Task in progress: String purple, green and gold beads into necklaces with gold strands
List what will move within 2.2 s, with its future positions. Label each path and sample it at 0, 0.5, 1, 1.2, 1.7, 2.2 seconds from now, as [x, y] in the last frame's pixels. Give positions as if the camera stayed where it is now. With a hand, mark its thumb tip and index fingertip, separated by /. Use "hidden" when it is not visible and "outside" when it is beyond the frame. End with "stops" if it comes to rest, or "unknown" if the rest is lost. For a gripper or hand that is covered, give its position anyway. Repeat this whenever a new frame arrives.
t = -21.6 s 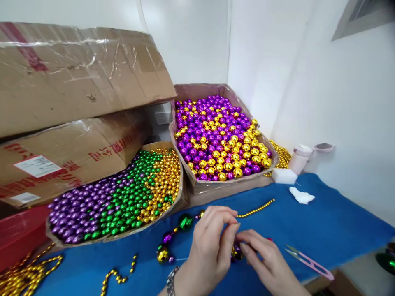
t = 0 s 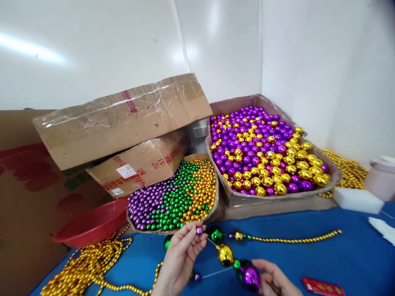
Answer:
purple, green and gold bead necklace with gold strand: [223, 249] [225, 250] [236, 250] [229, 249] [226, 246] [217, 256]
left hand: [199, 229]/[201, 224] [205, 230]/[206, 225] [232, 244]/[231, 241] [269, 268]/[274, 276] [274, 247]/[276, 239] outside/[251, 277]

